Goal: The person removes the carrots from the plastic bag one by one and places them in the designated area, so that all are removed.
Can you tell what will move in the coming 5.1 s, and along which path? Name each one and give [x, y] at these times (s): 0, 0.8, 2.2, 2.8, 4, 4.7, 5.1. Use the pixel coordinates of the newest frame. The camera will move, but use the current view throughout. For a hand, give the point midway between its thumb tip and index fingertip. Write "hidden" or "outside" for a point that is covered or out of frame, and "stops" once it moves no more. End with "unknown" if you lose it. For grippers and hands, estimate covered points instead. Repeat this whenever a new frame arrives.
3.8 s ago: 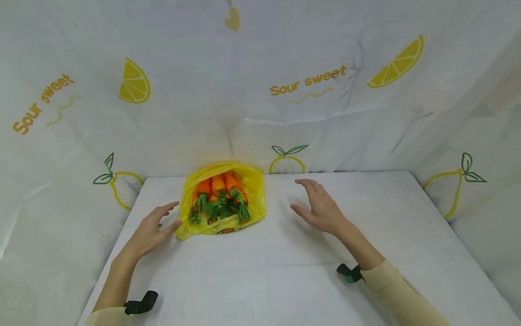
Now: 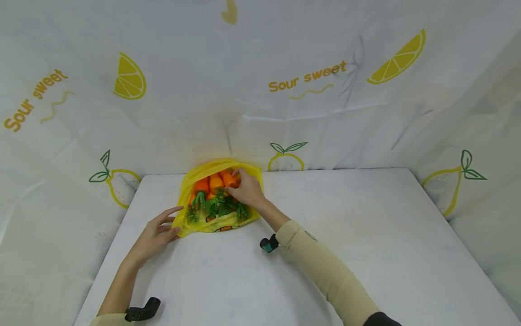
orange carrot with light green leaves: [229, 179] [234, 179] [274, 178] [284, 179] [282, 181] stops
right hand: [234, 183] [241, 183] [286, 185] [296, 185] [294, 187] [291, 192] [290, 194]

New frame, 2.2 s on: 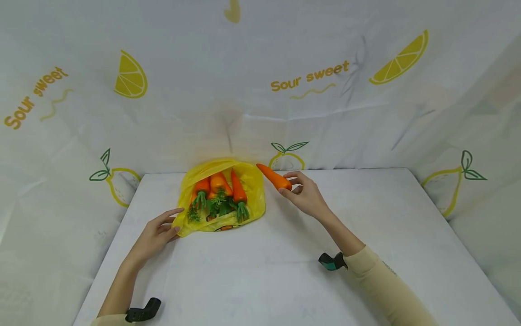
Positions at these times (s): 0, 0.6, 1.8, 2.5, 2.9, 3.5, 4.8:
right hand: [287, 185] [297, 185] [295, 187] [292, 192] [291, 193] [293, 191] [274, 184]

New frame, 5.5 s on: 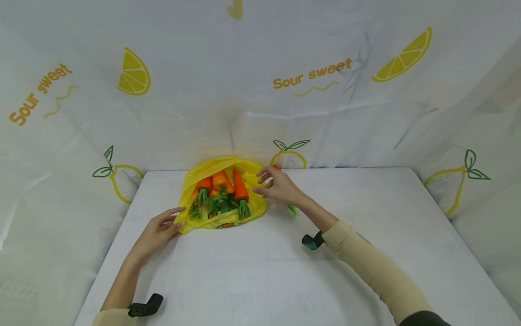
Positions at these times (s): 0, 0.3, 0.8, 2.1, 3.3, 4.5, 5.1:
red-orange carrot with dark green stalks: [239, 187] [239, 187] [239, 187] [239, 186] [247, 187] [274, 180] [292, 178]
right hand: [261, 184] [256, 187] [249, 189] [239, 194] [252, 194] [282, 188] [300, 184]

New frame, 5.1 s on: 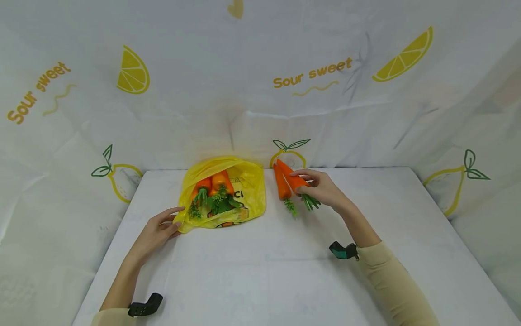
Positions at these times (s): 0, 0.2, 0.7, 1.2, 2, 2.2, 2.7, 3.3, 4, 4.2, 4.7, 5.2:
right hand: [300, 183] [303, 184] [305, 186] [303, 188] [301, 192] [301, 191] [306, 182] [294, 179] [265, 177] [256, 178] [241, 178] [227, 179]

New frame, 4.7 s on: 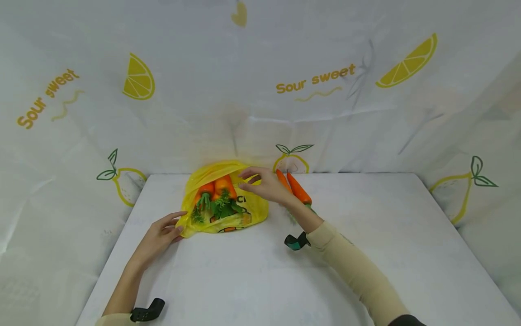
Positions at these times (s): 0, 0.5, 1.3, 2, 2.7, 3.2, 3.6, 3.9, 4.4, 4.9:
light orange carrot with leafy top: [221, 186] [221, 186] [223, 184] [225, 185] [232, 186] [236, 187] [242, 186] [251, 187] [266, 184] [289, 179]
right hand: [244, 182] [230, 183] [221, 187] [227, 188] [237, 190] [244, 191] [252, 191] [260, 191] [277, 190] [302, 186]

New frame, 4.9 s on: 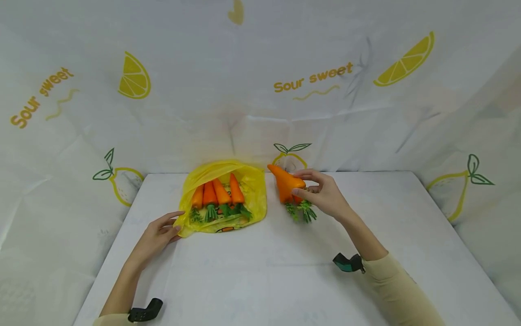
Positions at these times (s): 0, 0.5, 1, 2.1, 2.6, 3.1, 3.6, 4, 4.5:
light orange carrot with leafy top: [287, 178] [307, 178] [313, 184] [311, 188] stops
right hand: [300, 185] [319, 183] [324, 187] [324, 193] [328, 192] [333, 190] [329, 181] [320, 178] [306, 178]

